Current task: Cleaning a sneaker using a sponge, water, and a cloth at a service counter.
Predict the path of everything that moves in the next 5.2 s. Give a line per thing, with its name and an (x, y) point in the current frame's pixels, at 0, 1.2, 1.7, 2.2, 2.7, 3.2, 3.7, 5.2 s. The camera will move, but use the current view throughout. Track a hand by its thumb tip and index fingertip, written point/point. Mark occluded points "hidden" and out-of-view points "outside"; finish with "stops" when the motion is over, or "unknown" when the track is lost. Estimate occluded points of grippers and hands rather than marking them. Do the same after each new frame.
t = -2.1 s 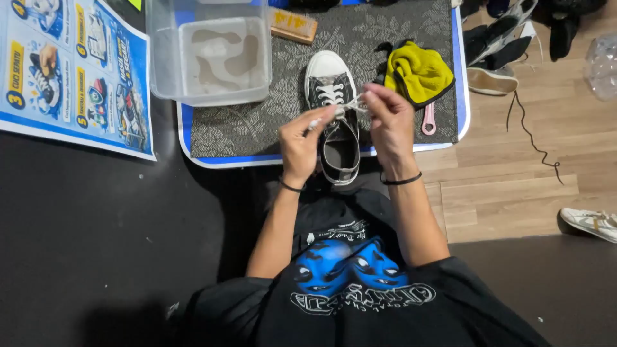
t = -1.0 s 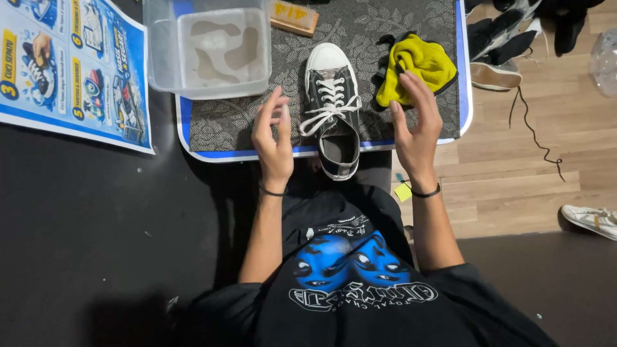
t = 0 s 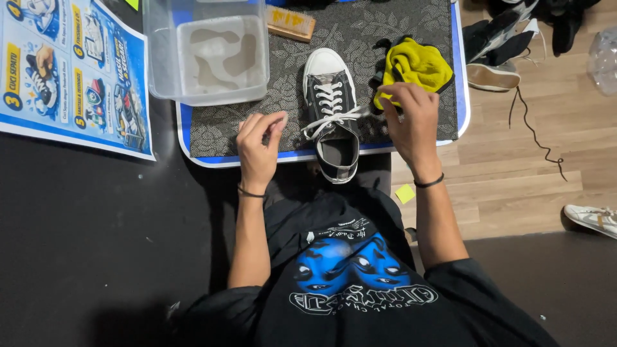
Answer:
black canvas sneaker with white toe cap and laces: (332, 114) (332, 114) (332, 114) (332, 114) (326, 115) (332, 91) (326, 79) (347, 146)
left hand: (284, 121)/(287, 115) (307, 137)/(308, 129) (308, 139)/(305, 126) (321, 146)/(306, 120) (328, 146)/(299, 114) (318, 148)/(306, 107) (315, 131)/(300, 89) (297, 168)/(298, 112)
right hand: (384, 96)/(378, 89) outside unknown

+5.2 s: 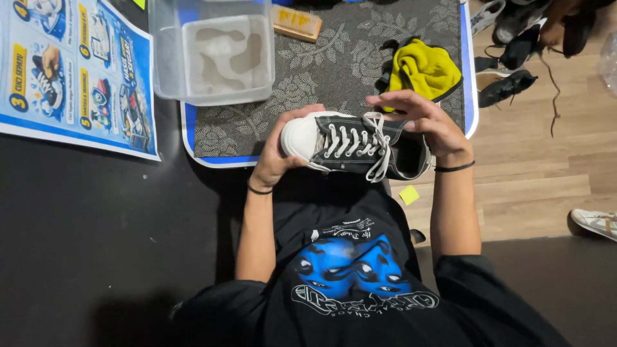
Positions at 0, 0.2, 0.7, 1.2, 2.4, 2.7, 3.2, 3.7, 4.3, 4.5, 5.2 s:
black canvas sneaker with white toe cap and laces: (357, 145) (353, 136) (345, 138) (349, 114) (348, 125) (347, 123) (347, 125) (355, 125) (349, 138) (356, 142) (338, 137)
left hand: (305, 166)/(306, 109) (291, 160)/(294, 105) (275, 132)/(280, 107) (274, 128)/(280, 108) (274, 121)/(291, 144) (270, 121)/(289, 134) (270, 132)/(269, 95) (280, 128)/(291, 104) (266, 167)/(277, 113) (279, 169)/(280, 109) (275, 128)/(272, 105)
right hand: (408, 130)/(382, 97) (447, 110)/(406, 75) (416, 166)/(407, 102) (449, 111)/(410, 90) (428, 108)/(401, 123) (424, 110)/(401, 119) (418, 126)/(421, 100) (449, 125)/(442, 91) (448, 124)/(423, 112) (466, 123)/(437, 132) (432, 149)/(396, 132)

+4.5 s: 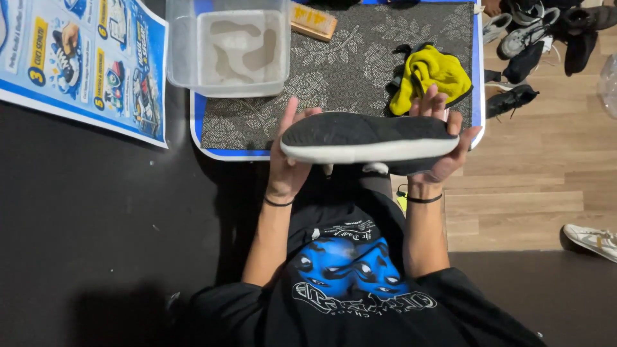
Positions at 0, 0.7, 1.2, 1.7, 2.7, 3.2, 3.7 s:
black canvas sneaker with white toe cap and laces: (369, 142) (350, 136) (386, 151) (374, 138) (356, 132) (329, 116) (325, 95)
black canvas sneaker with white toe cap and laces: hidden hidden hidden hidden hidden outside (375, 111)
left hand: (291, 163)/(294, 104) (290, 122)/(286, 100) (297, 123)/(318, 111) (335, 169)/(342, 143) (327, 161)/(332, 143) (295, 164)/(299, 130) (293, 148)/(293, 116)
right hand: (479, 130)/(450, 137) (441, 154)/(406, 135) (453, 147)/(422, 132) (466, 20)/(442, 19) outside (466, 26)/(468, 31) (424, 121)/(421, 117)

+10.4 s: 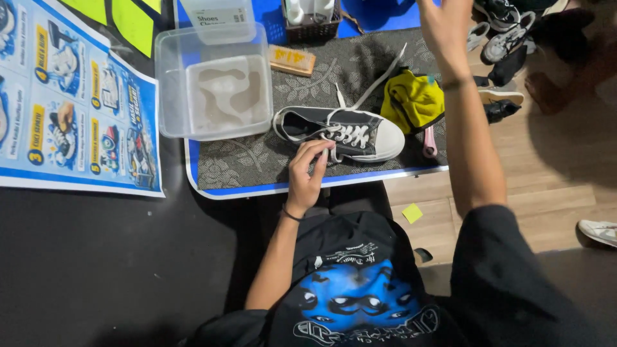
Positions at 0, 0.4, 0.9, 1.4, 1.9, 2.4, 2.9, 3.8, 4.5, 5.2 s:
black canvas sneaker with white toe cap and laces: (339, 134) (334, 130) (328, 128) (327, 127) (324, 127) (327, 134) stops
left hand: (325, 151)/(334, 143) (313, 154)/(328, 150) (321, 147)/(315, 126) (323, 150)/(324, 164) (359, 163)/(356, 138) (330, 149)/(318, 136) (313, 150)/(317, 125) (335, 150)/(338, 145) (335, 136)/(335, 129) (338, 145)/(328, 141)

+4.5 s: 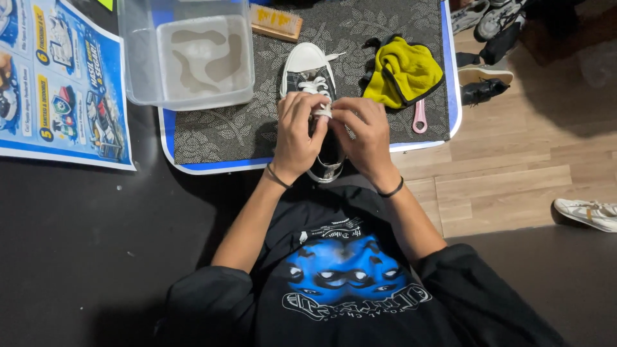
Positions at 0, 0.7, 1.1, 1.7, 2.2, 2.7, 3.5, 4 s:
left hand: (325, 112)/(326, 104) (328, 122)/(318, 117) (328, 120)/(326, 120) (293, 104)/(298, 108) (308, 118)/(307, 105) (322, 124)/(317, 105) (305, 130)/(305, 111) (320, 135)/(308, 124)
right hand: (330, 117)/(329, 114) (325, 102)/(321, 82) (316, 115)/(316, 98) (342, 115)/(331, 108) (338, 103)/(328, 111) (373, 44)/(355, 61) (320, 116)/(305, 108) (329, 118)/(315, 111)

